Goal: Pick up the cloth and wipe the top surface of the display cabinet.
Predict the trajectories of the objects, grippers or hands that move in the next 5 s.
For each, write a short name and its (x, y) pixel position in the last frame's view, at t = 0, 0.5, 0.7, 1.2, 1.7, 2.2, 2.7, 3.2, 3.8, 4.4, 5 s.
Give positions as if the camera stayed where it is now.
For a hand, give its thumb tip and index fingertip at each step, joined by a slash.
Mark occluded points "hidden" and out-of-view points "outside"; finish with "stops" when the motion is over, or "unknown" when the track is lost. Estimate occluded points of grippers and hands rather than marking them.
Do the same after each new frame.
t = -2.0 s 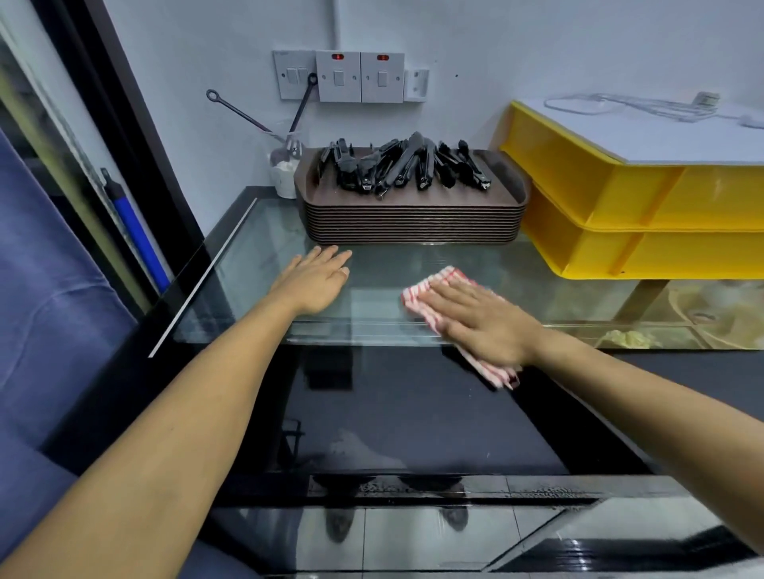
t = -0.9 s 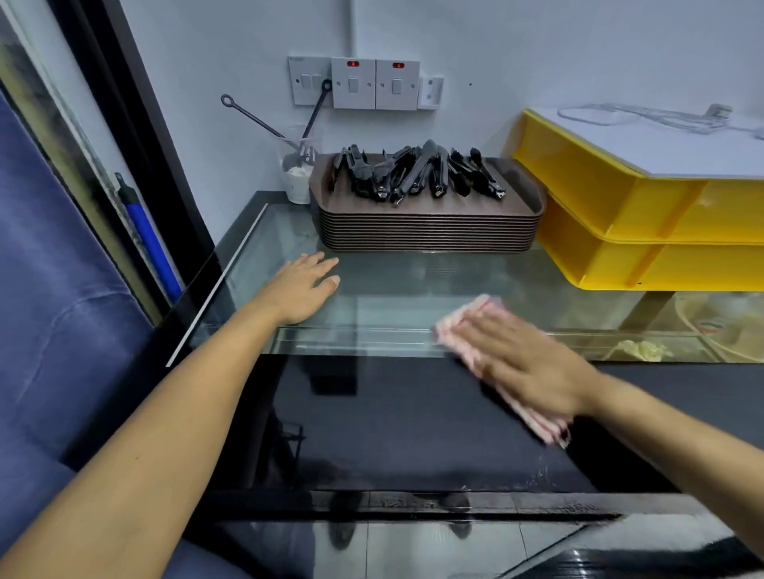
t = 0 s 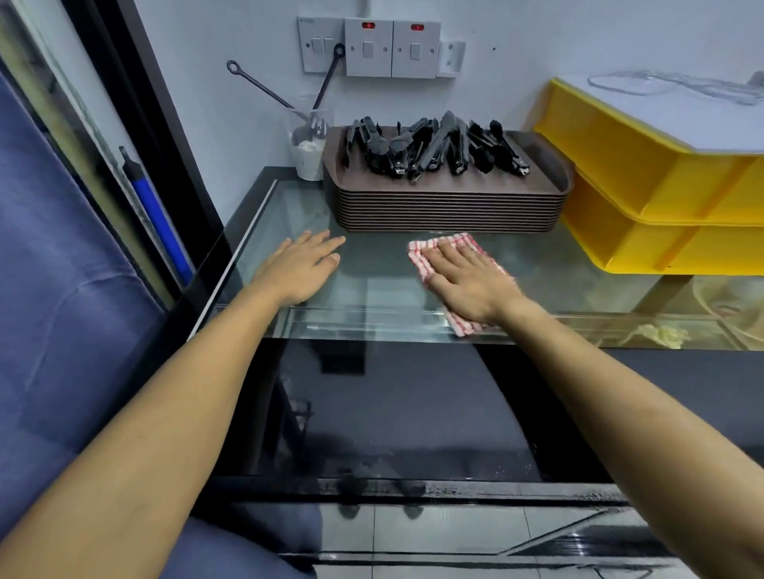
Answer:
red and white checkered cloth: (461, 281) (489, 327) (422, 295) (471, 296) (517, 394) (456, 423) (448, 419) (369, 415) (409, 334) (432, 285) (369, 289)
left hand: (335, 254)/(341, 235) (334, 253)/(342, 235) (330, 252)/(338, 235) (326, 252)/(335, 234) (327, 252)/(335, 235) (328, 253)/(335, 234) (329, 256)/(333, 236) (328, 256)/(333, 236) (327, 256)/(333, 236) (326, 251)/(328, 231) (307, 250)/(321, 233)
right hand: (427, 273)/(426, 245) (461, 323)/(442, 289) (389, 284)/(388, 255) (435, 283)/(439, 254) (483, 379)/(470, 329) (418, 401)/(417, 346) (401, 400)/(405, 344) (322, 396)/(335, 338) (371, 315)/(389, 281) (395, 268)/(411, 243) (335, 271)/(351, 246)

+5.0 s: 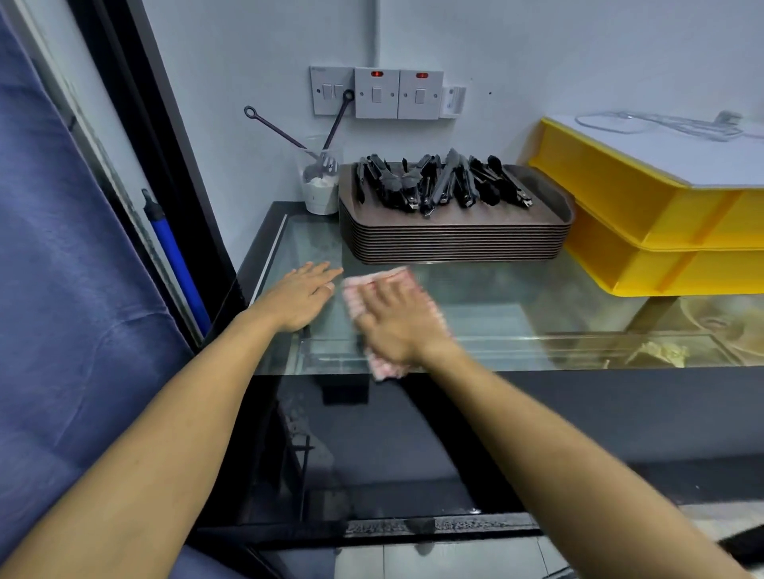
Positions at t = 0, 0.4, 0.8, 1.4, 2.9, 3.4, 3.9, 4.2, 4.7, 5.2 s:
red and white checkered cloth: (393, 320) (470, 317) (398, 369) (392, 426) (408, 310) (433, 344) (375, 413) (329, 361) (399, 343) (384, 404)
left hand: (327, 284)/(338, 266) (299, 280)/(309, 261) (300, 279)/(307, 260) (299, 281)/(306, 261) (295, 279)/(305, 261) (292, 286)/(300, 266) (289, 288)/(297, 267) (289, 289)/(298, 269) (282, 292)/(294, 274) (286, 287)/(292, 275)
right hand: (362, 305)/(371, 279) (436, 301)/(441, 275) (376, 358)/(359, 325) (369, 423)/(342, 382) (376, 298)/(378, 272) (402, 331)/(395, 299) (349, 407)/(331, 364) (282, 354)/(288, 315) (357, 331)/(367, 299) (340, 394)/(334, 348)

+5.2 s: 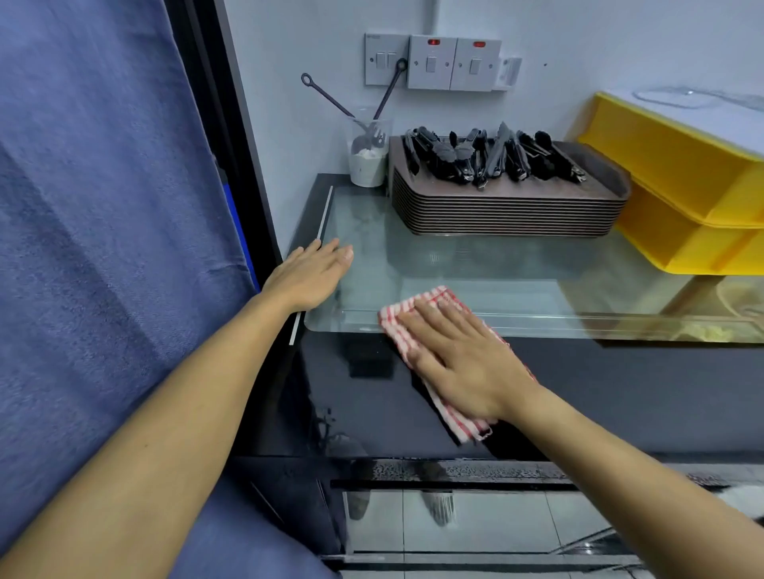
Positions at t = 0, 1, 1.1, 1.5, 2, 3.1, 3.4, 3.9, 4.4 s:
red and white checkered cloth: (451, 361) (402, 385) (386, 392) (405, 414) (367, 417) (325, 407) (350, 357) (331, 315) (313, 271)
left hand: (348, 251)/(347, 242) (457, 361)/(440, 315) (433, 360)/(437, 318) (462, 384)/(461, 333) (426, 383)/(427, 335) (366, 374)/(386, 327) (400, 331)/(401, 294) (374, 291)/(377, 260) (340, 251)/(330, 226)
right hand: (413, 348)/(400, 309) (462, 297)/(470, 272) (463, 297)/(470, 272) (464, 298)/(470, 272) (464, 298)/(469, 273) (465, 298)/(470, 274) (466, 299)/(469, 275) (458, 291)/(464, 303) (403, 279)/(406, 261)

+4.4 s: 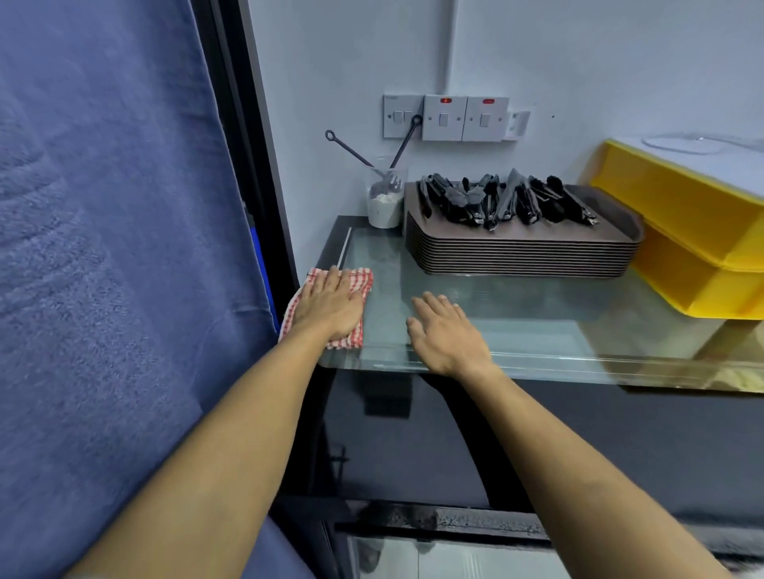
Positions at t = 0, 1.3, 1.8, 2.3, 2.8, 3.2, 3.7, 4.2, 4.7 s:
red and white checkered cloth: (328, 308) (363, 268) (345, 237) (370, 263) (374, 256) (369, 259) (357, 251) (354, 251) (343, 255)
left hand: (355, 289)/(346, 265) (391, 254)/(393, 243) (360, 223)/(356, 213) (404, 247)/(398, 235) (408, 247)/(408, 235) (401, 246)/(402, 233) (388, 234)/(390, 222) (381, 238)/(386, 227) (364, 242)/(367, 229)
right hand: (414, 318)/(418, 300) (384, 326)/(377, 294) stops

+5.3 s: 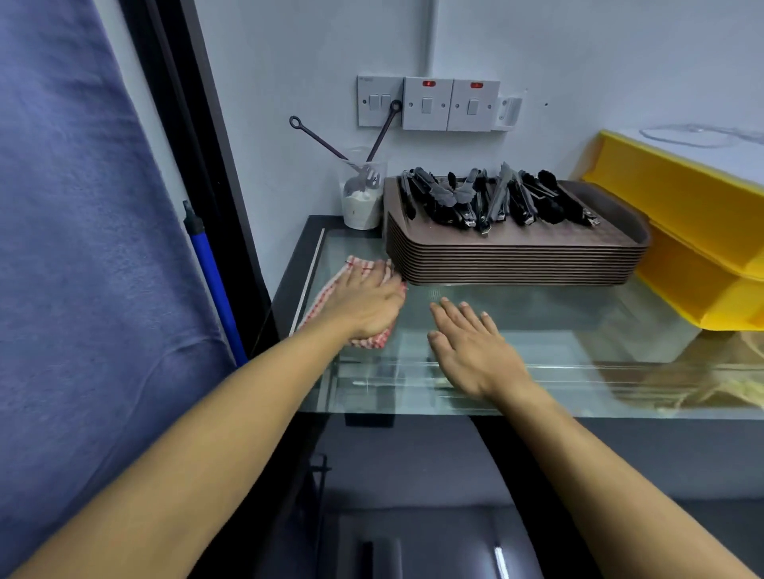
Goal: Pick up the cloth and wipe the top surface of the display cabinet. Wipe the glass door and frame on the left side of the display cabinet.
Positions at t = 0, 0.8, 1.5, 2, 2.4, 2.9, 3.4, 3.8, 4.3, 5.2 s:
red and white checkered cloth: (355, 302) (308, 310) (327, 352) (306, 396) (276, 434) (300, 536) (343, 544) (265, 576) outside outside
left hand: (401, 286)/(398, 266) (344, 289)/(347, 267) (377, 324)/(376, 296) (362, 366)/(365, 329) (334, 396)/(339, 353) (370, 486)/(379, 421) (420, 506)/(420, 437) (335, 543)/(333, 466) outside/(285, 520) outside
right hand: (436, 332)/(434, 301) (466, 333)/(469, 327) (476, 340)/(470, 341) (473, 339)/(469, 342) (423, 360)/(439, 322) (506, 406)/(509, 374) (497, 442)/(501, 395) outside/(420, 509) (418, 566)/(417, 496) outside

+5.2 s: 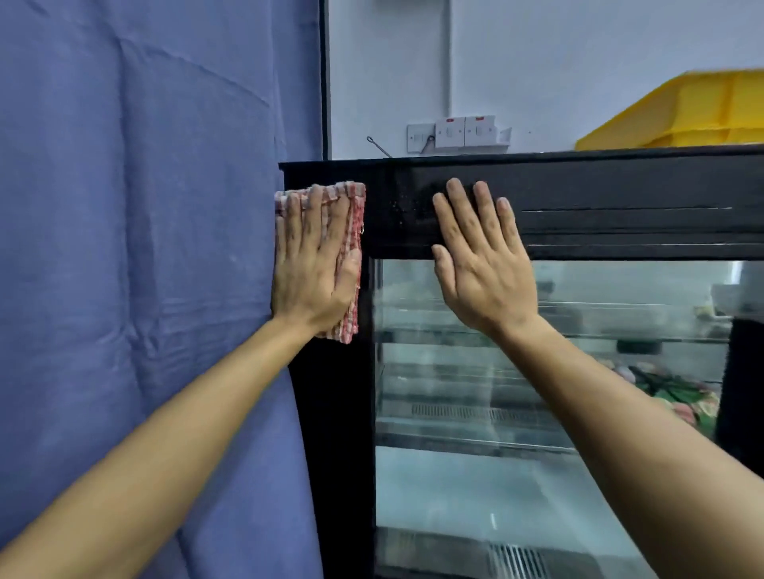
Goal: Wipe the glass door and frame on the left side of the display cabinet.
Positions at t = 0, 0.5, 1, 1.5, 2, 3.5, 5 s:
red and white checkered cloth: (320, 259) (334, 236) (327, 244) (335, 294) (330, 264) (343, 327) (336, 575)
left hand: (348, 245)/(332, 192) (370, 223)/(353, 167) (365, 227)/(343, 175) (365, 273)/(343, 224) (366, 253)/(338, 199) (380, 319)/(370, 265) (373, 551)/(354, 492)
right hand: (442, 240)/(450, 190) (440, 246)/(454, 194) (440, 248)/(454, 196) (441, 249)/(454, 198) (439, 270)/(459, 219) (438, 277)/(458, 225) (441, 280)/(459, 228)

